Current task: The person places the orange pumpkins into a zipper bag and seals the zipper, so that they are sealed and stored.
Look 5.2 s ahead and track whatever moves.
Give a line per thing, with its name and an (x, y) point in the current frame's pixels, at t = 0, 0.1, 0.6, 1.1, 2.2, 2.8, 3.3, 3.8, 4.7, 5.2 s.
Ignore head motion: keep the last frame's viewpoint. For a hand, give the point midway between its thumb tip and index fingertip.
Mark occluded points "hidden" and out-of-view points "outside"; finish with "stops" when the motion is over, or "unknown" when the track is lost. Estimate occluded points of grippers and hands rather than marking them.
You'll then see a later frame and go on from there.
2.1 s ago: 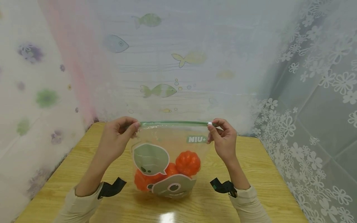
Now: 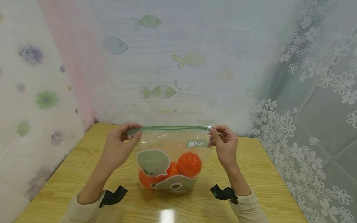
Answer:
left hand: (141, 130) (142, 129) (166, 124) (191, 128) (196, 130) (194, 131) (194, 131) (193, 132) (187, 132) (179, 131)
right hand: (210, 130) (209, 130) (205, 130) (202, 131) (201, 130) (201, 130) (202, 131) stops

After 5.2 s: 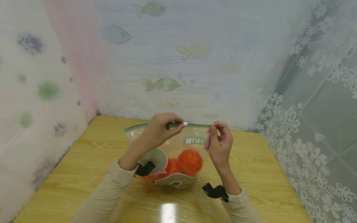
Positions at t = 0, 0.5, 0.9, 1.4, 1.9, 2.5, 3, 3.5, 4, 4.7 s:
left hand: (183, 127) (176, 126) (170, 125) (161, 125) (153, 126) (141, 126) (135, 126) (128, 126) (128, 124) (136, 118)
right hand: (209, 126) (209, 126) (208, 125) (208, 125) (208, 125) (210, 126) (210, 126) (210, 126) (210, 126) (219, 128)

